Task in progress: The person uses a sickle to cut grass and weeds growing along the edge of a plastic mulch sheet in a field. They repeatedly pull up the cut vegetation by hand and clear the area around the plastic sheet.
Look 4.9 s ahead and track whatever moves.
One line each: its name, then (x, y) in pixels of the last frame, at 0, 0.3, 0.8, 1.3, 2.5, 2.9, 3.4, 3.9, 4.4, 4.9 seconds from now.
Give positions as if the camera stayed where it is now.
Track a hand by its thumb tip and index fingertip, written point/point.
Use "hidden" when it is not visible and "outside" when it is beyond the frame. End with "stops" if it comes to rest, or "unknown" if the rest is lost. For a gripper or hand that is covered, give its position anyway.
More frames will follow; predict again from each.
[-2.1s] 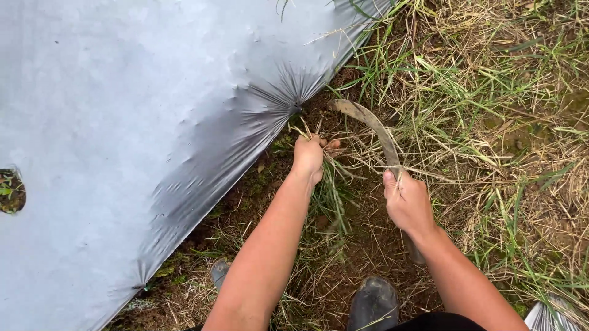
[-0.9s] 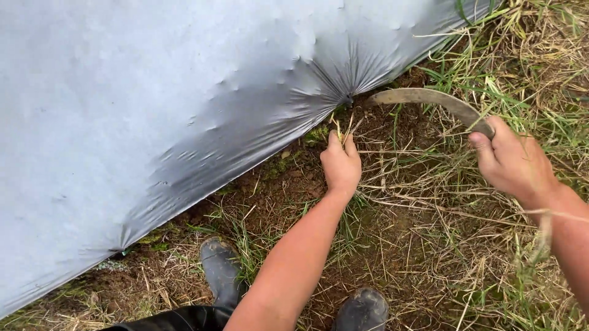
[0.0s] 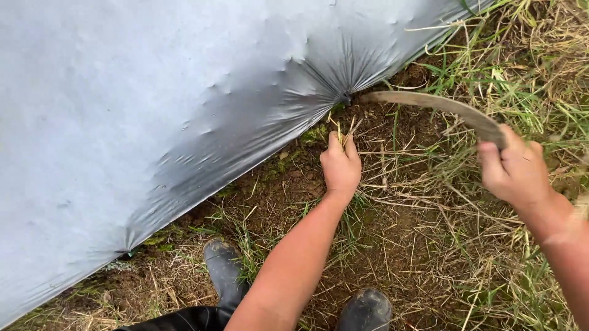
curved sickle with wooden handle: (483, 124) (477, 121) (460, 143) (474, 140) (468, 205) (447, 197) (450, 190) (459, 155) (470, 153) (462, 151)
bunch of green and dry grass: (354, 191) (359, 191) (362, 198) (361, 228) (320, 264) stops
left hand: (349, 139)/(344, 136) (350, 139)/(347, 138) (343, 146)/(344, 147) (352, 186)/(344, 190) (373, 121)/(373, 107) (353, 121)/(367, 112) (358, 126)/(370, 110) (368, 139)/(375, 119) (365, 144)/(372, 118) (362, 146)/(372, 119)
right hand: (479, 142)/(481, 152) (485, 137)/(490, 148) (467, 152)/(477, 162) (476, 156)/(473, 167) (452, 228)/(438, 229) (425, 220)/(416, 217) (442, 218)/(435, 209) (462, 174)/(459, 173) (471, 173)/(469, 175) (465, 168)/(465, 177)

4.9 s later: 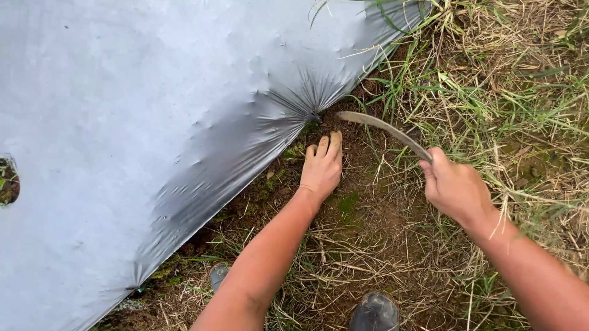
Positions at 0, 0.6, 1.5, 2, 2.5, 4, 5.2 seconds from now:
curved sickle with wooden handle: (419, 150) (435, 154) (426, 150) (415, 159) (413, 160) (421, 203) (425, 201)
left hand: (336, 158)/(340, 134) (337, 159)/(340, 135) (335, 158)/(338, 134) (335, 160)/(339, 136) (337, 161)/(339, 136) (332, 136)/(331, 137) (337, 134)/(336, 133)
right hand: (424, 164)/(427, 172) (436, 164)/(435, 171) (429, 160)/(430, 168) (422, 171)/(423, 175) (419, 178)/(422, 176) (417, 226)/(413, 223) (417, 221)/(414, 221)

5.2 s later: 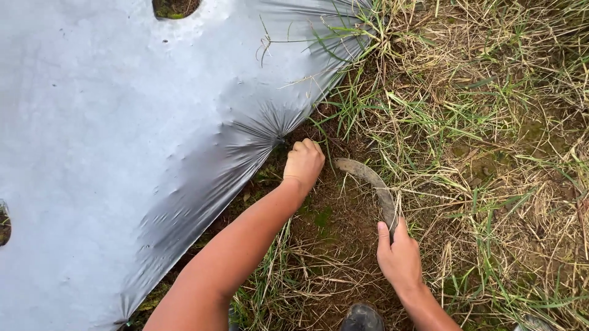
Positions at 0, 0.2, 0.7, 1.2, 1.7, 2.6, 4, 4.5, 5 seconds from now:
curved sickle with wooden handle: (388, 207) (387, 206) (385, 207) (385, 207) (385, 211) (384, 211) (308, 249) (258, 242) (282, 232)
left hand: (307, 154)/(306, 153) (311, 151)/(309, 148) (311, 150)/(309, 144) (306, 143)/(303, 142) (305, 146)/(305, 146) (306, 150)/(303, 153) (261, 247)/(259, 254) (226, 264)/(227, 269) (254, 265)/(257, 275)
right hand: (383, 226)/(382, 227) (380, 225)/(380, 232) (369, 228)/(377, 232) (371, 229)/(378, 233) (372, 234)/(377, 239) (374, 234)/(377, 240) (324, 255)/(328, 242) (275, 244)/(281, 236) (294, 242)/(308, 230)

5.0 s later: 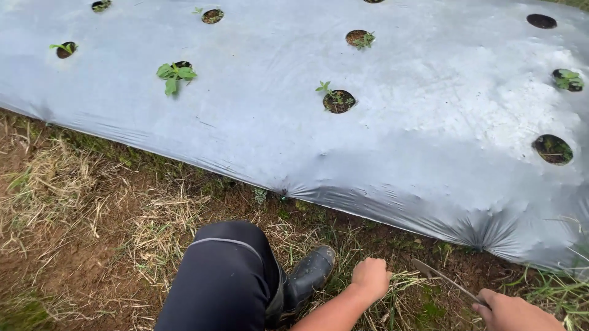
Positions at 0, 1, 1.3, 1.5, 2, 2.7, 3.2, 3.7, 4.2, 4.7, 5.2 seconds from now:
curved sickle with wooden handle: (465, 291) outside outside outside outside outside outside outside outside outside outside
left hand: (391, 274)/(381, 278) outside outside outside outside outside/(522, 326) outside outside outside outside outside
right hand: (474, 306)/(481, 311) outside outside outside outside outside outside outside outside outside outside

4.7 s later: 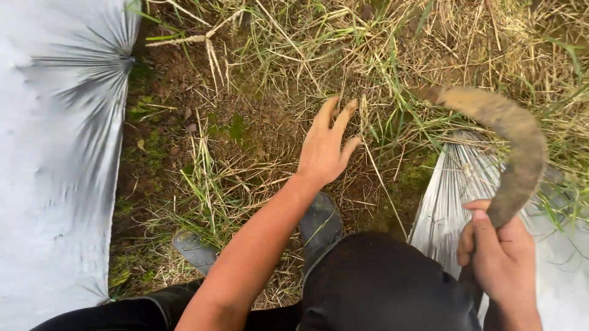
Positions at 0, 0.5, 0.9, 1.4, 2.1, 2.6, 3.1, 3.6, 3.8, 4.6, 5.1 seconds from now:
curved sickle with wooden handle: (520, 179) (452, 165) (414, 136) (429, 142) (479, 185) (515, 191) (563, 160) outside (565, 190) (517, 179) (506, 174)
small tuft of grass stalks: (366, 129) (353, 127) (344, 112) (343, 118) (359, 148) hidden hidden hidden hidden hidden hidden
left hand: (359, 138)/(352, 100) (340, 108)/(342, 117) (328, 124)/(337, 117) (325, 125)/(332, 124) (332, 151)/(340, 157) (332, 145)/(323, 112) (404, 154)/(411, 134) (418, 131)/(424, 125) (388, 133)/(401, 127) (403, 125)/(395, 128) (400, 125)/(391, 128)
right hand: (481, 210)/(467, 208) (441, 197)/(428, 191) (405, 162)/(399, 169) (413, 172)/(404, 186) (455, 215)/(441, 220) (501, 219)/(481, 216) (537, 180)/(509, 180) (574, 197)/(551, 192) (546, 206)/(521, 208) (502, 194)/(479, 201) (492, 197)/(467, 211)

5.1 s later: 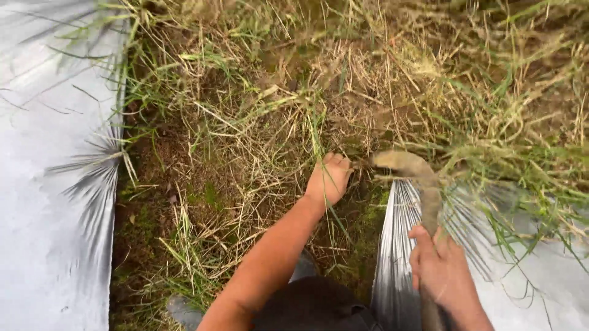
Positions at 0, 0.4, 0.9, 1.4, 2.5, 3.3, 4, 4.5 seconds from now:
curved sickle with wooden handle: (430, 207) (462, 198) (460, 202) (433, 199) (415, 192) (428, 186) (418, 187) (413, 132)
left hand: (349, 169)/(343, 172) (340, 172)/(345, 172) (346, 172)/(340, 179) (302, 200)/(300, 186) (318, 174)/(324, 166) (311, 164)/(320, 171) (236, 217)/(238, 219) (335, 121)/(333, 118)
right hand: (419, 231)/(404, 247) (436, 224)/(427, 235) (439, 227)/(427, 244) (418, 222)/(405, 231) (403, 219)/(394, 222) (405, 214)/(398, 223) (402, 212)/(393, 220) (400, 154)/(383, 146)

